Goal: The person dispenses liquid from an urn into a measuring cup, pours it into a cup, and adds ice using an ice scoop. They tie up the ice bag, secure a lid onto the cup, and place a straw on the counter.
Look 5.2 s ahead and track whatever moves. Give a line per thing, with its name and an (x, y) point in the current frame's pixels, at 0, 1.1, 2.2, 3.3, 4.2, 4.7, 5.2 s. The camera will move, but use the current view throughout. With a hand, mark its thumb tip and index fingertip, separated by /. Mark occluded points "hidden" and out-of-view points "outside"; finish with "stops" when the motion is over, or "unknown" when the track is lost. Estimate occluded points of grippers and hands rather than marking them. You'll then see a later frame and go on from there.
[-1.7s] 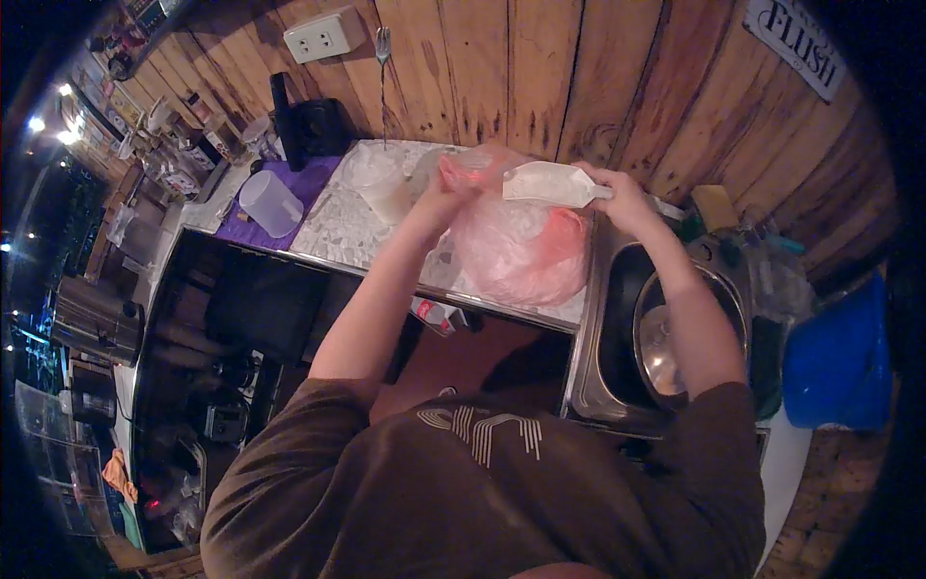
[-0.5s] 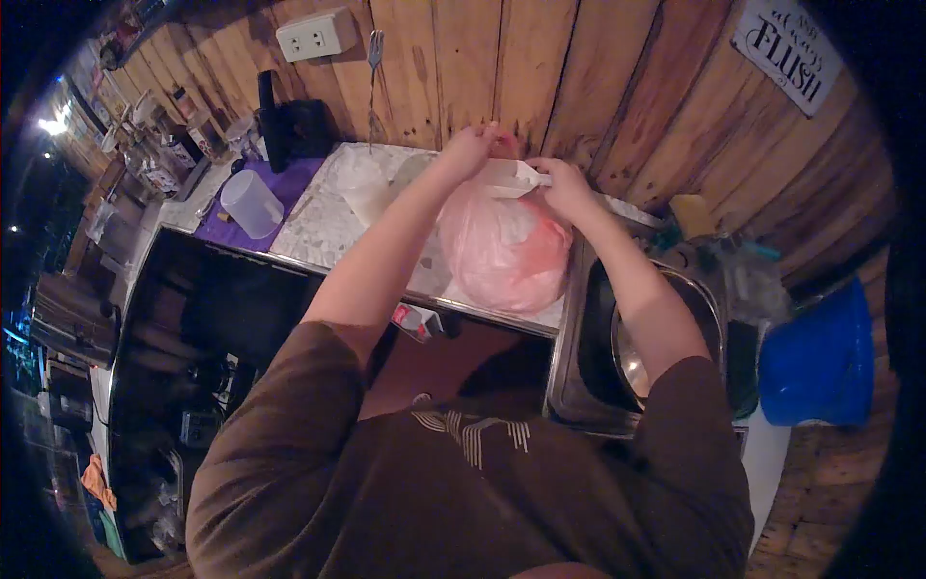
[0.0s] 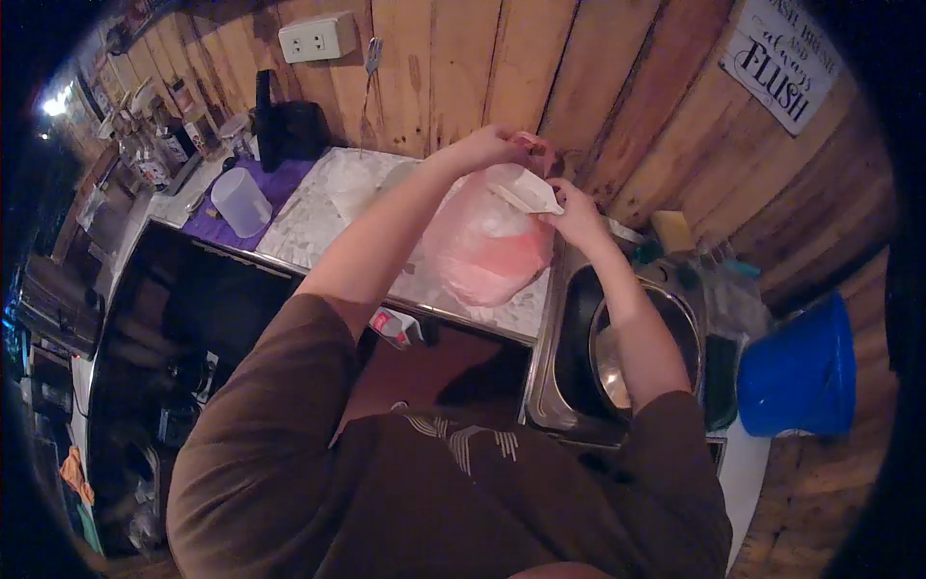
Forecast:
glass measuring cup with wooden handle: hidden (213, 198) (213, 198) (104, 350) (103, 347) (82, 340) (83, 339)
left hand: (529, 152)/(535, 146) (345, 505)/(344, 502) (222, 421)/(216, 389) (105, 370)/(109, 367) (58, 389)/(58, 386) unknown
right hand: (541, 216)/(548, 186) (560, 235)/(555, 208) (192, 253)/(192, 236) (102, 346)/(104, 357) (90, 336)/(93, 331) (75, 327)/(64, 303) (74, 322)/(68, 302)

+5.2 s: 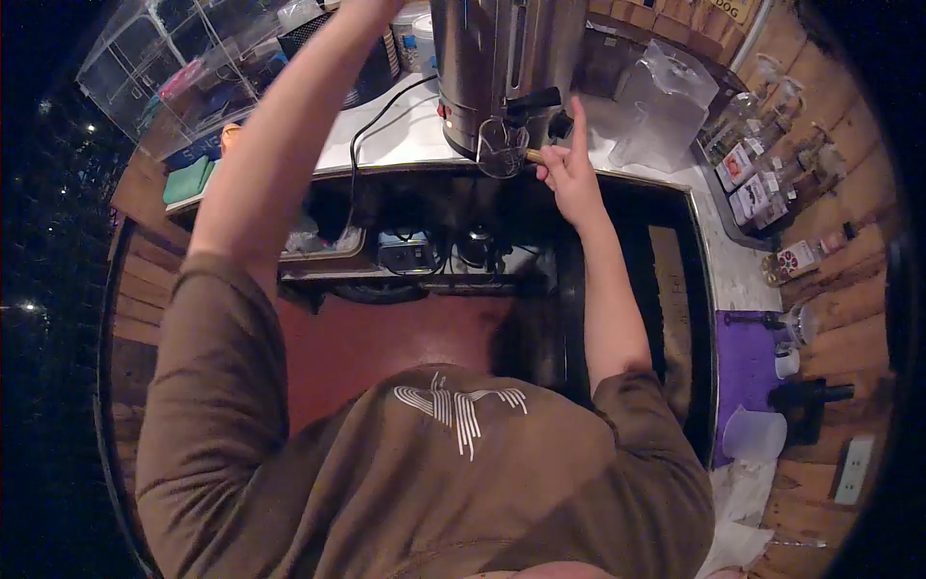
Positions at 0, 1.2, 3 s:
left hand: outside (508, 176)/(492, 133) unknown

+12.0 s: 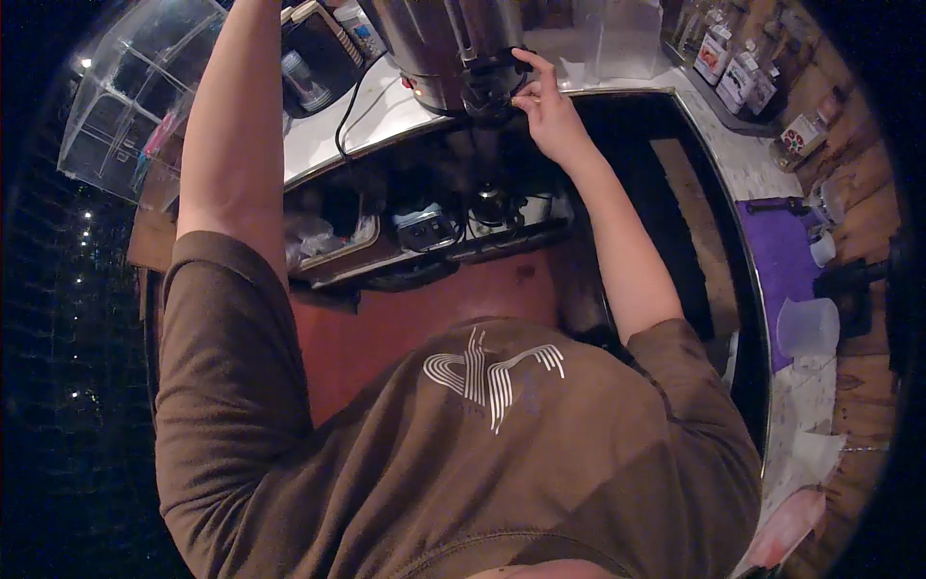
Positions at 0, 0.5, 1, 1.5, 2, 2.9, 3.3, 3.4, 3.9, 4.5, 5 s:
glass measuring cup with wooden handle: hidden (482, 80) (475, 75) (475, 74) (481, 89) (753, 299) (842, 477) (848, 484) stops
stainless steel urn with black tap: hidden (443, 28) (442, 23) (442, 8) (449, 14) stops

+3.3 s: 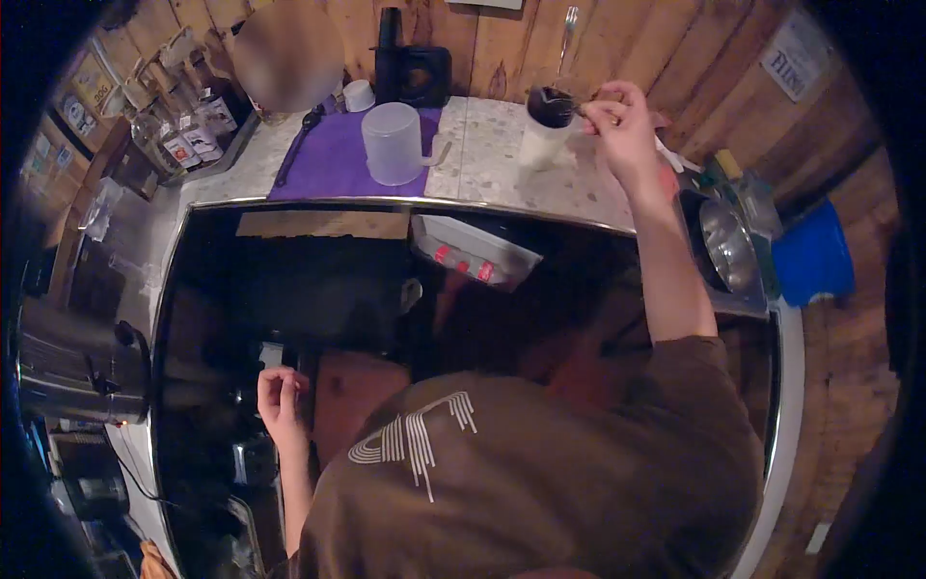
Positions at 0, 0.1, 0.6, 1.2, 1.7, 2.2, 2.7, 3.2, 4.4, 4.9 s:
glass measuring cup with wooden handle: (551, 103) (574, 90) (584, 84) (579, 85) (578, 86) (633, 108) (663, 146) (654, 143) (581, 87) (561, 95)
long metal bar spoon with fork end: (561, 61) (561, 61) (561, 61) (561, 61) (561, 61) (561, 61) (563, 56) (568, 42) (570, 25) (559, 50)
left hand: (291, 374)/(291, 374) (318, 364)/(319, 364) (350, 455)/(349, 456) (354, 462)/(357, 466) (380, 427)/(382, 436) (557, 69)/(540, 58) (578, 65)/(563, 63) (581, 51)/(568, 47) (582, 38)/(571, 27) (582, 33)/(570, 26)
right hand: (586, 106)/(599, 89) (605, 96)/(617, 82) (607, 93)/(618, 80) (602, 94)/(615, 83) (600, 91)/(612, 83) (663, 112)/(673, 107) (689, 156)/(700, 155) (680, 153)/(693, 154) (612, 94)/(628, 91) (590, 97)/(608, 99)

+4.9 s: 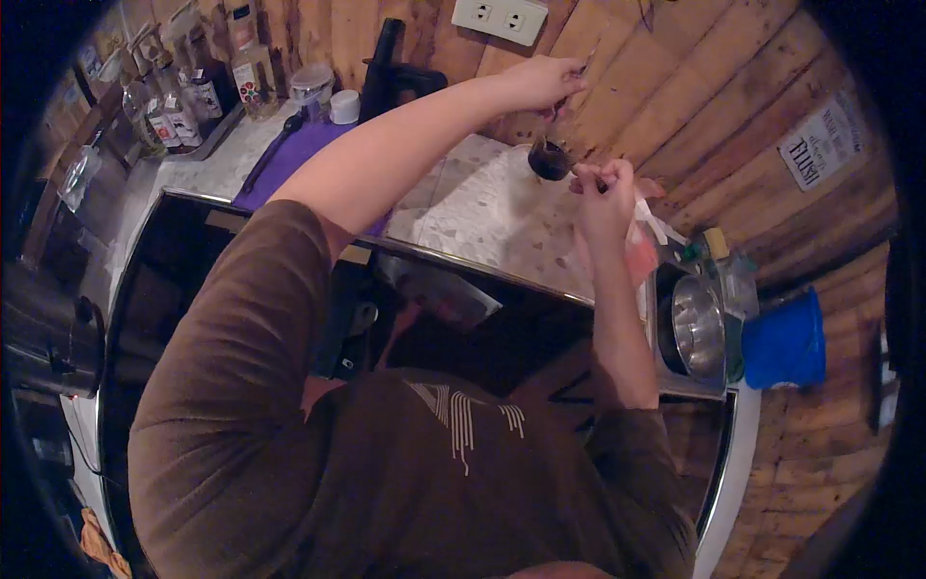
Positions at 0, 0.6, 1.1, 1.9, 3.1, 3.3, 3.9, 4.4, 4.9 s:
glass measuring cup with wooden handle: (550, 155) (603, 176) (605, 172) (579, 146) (555, 131) (562, 132) (573, 151) (553, 141) (560, 135)
long metal bar spoon with fork end: (561, 101) (572, 79) (504, 40) (351, 257) (337, 255) stops
left hand: (591, 89)/(581, 76) (608, 61)/(597, 47) (521, 15)/(510, 1) (290, 227)/(304, 230) (278, 233)/(297, 231) (278, 230)/(298, 229) (286, 228)/(304, 225) (280, 233)/(298, 228) (278, 229)/(297, 232)
right hand: (581, 163)/(601, 169) (638, 189)/(654, 199) (633, 186)/(651, 194) (601, 159)/(618, 159) (579, 143)/(594, 142) (591, 145)/(599, 146) (598, 166)/(609, 169) (575, 153)/(589, 156) (584, 149)/(594, 152)

